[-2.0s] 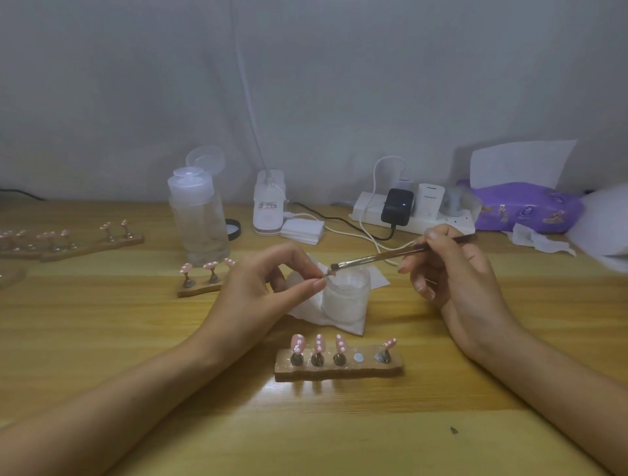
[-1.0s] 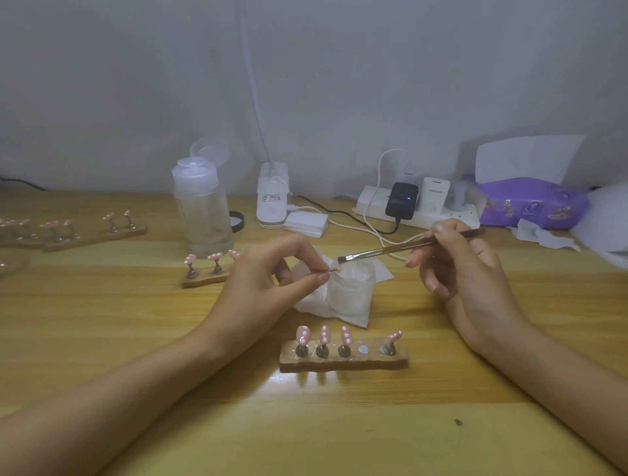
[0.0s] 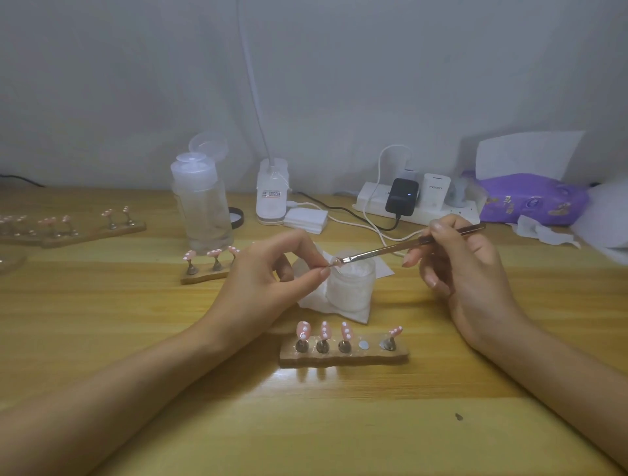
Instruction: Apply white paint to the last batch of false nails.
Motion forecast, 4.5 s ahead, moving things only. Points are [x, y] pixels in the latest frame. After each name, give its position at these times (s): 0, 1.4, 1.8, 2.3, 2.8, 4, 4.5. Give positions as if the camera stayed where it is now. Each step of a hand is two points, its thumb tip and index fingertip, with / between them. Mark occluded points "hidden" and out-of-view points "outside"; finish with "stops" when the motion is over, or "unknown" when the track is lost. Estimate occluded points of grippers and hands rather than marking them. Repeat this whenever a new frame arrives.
thin brown nail brush: [411, 243] [414, 245] [454, 231] [452, 237] [413, 242] [407, 245] [408, 244]
right hand: [431, 221]/[429, 240] [434, 221]/[432, 238] [472, 202]/[470, 220] [470, 220]/[471, 214] [438, 216]/[433, 234] stops

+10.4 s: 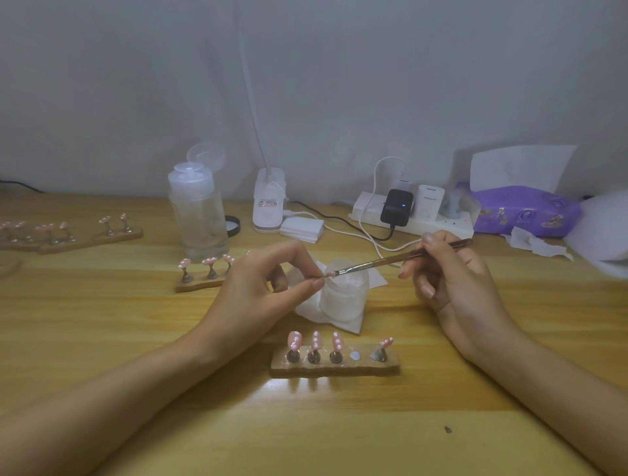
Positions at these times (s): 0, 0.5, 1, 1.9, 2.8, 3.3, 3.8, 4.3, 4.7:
thin brown nail brush: [403, 257] [401, 255] [411, 254] [424, 244] [404, 254] [406, 251] [405, 253] [403, 256] [407, 250]
right hand: [424, 233]/[420, 251] [426, 228]/[420, 248] [436, 228]/[431, 248] [447, 213]/[440, 235] [434, 223]/[421, 245] [436, 223]/[423, 245] [433, 226]/[422, 247] [427, 228]/[418, 248] [434, 224]/[424, 246]

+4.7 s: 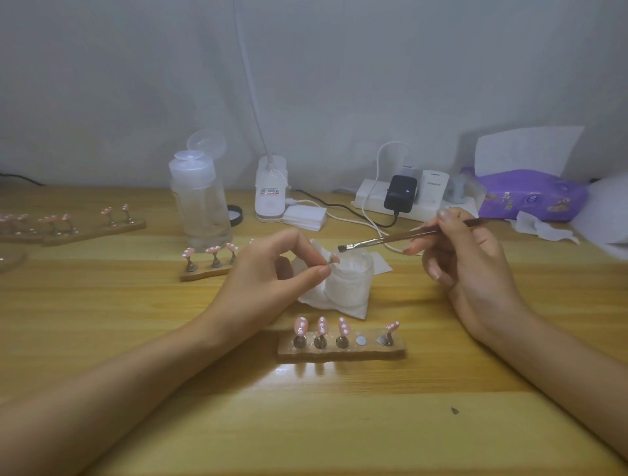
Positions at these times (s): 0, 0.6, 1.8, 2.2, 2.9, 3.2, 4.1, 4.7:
thin brown nail brush: [412, 235] [413, 238] [411, 242] [457, 222] [408, 237] stops
right hand: [439, 208]/[429, 230] [438, 210]/[430, 232] [436, 214]/[428, 235] [477, 193]/[472, 213] [437, 207]/[427, 229] [429, 212]/[423, 233] [434, 210]/[426, 232] [435, 210]/[426, 231]

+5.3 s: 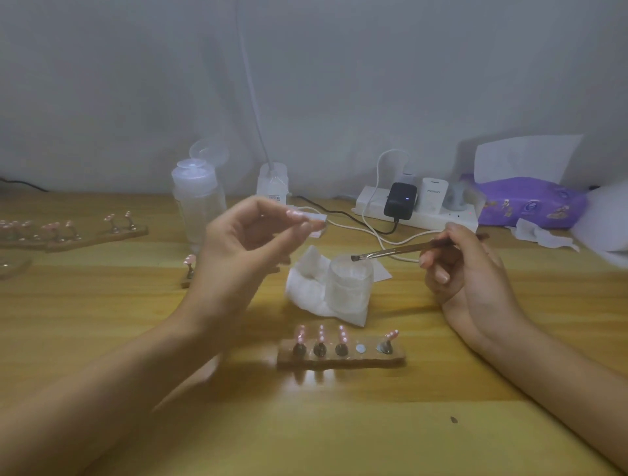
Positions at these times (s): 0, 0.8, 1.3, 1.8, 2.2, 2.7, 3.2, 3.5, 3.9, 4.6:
thin brown nail brush: [420, 247] [421, 247] [425, 243] [425, 244] [413, 230] [420, 235] [417, 242] [416, 240] [409, 243] [408, 240]
pink dotted false nail on metal peg: [297, 216] [363, 339] stops
pink dotted false nail on metal peg: [390, 343] [390, 343] [390, 343] [343, 276] [306, 223] [312, 247] [322, 255] [325, 265] stops
left hand: [311, 226]/[301, 226] [382, 349]/[375, 339] [394, 349]/[375, 337] [405, 335]/[392, 339] [327, 227]/[318, 229] [316, 250]/[321, 248] [319, 259]/[320, 253] [327, 266]/[324, 263] [328, 269]/[325, 270] [328, 269]/[326, 271]
right hand: [445, 221]/[439, 240] [444, 221]/[439, 239] [448, 222]/[443, 238] [449, 220]/[443, 238] [419, 193]/[416, 220] [442, 200]/[432, 227] [447, 212]/[439, 232] [441, 216]/[438, 231] [434, 220]/[429, 237] [433, 217]/[427, 236]

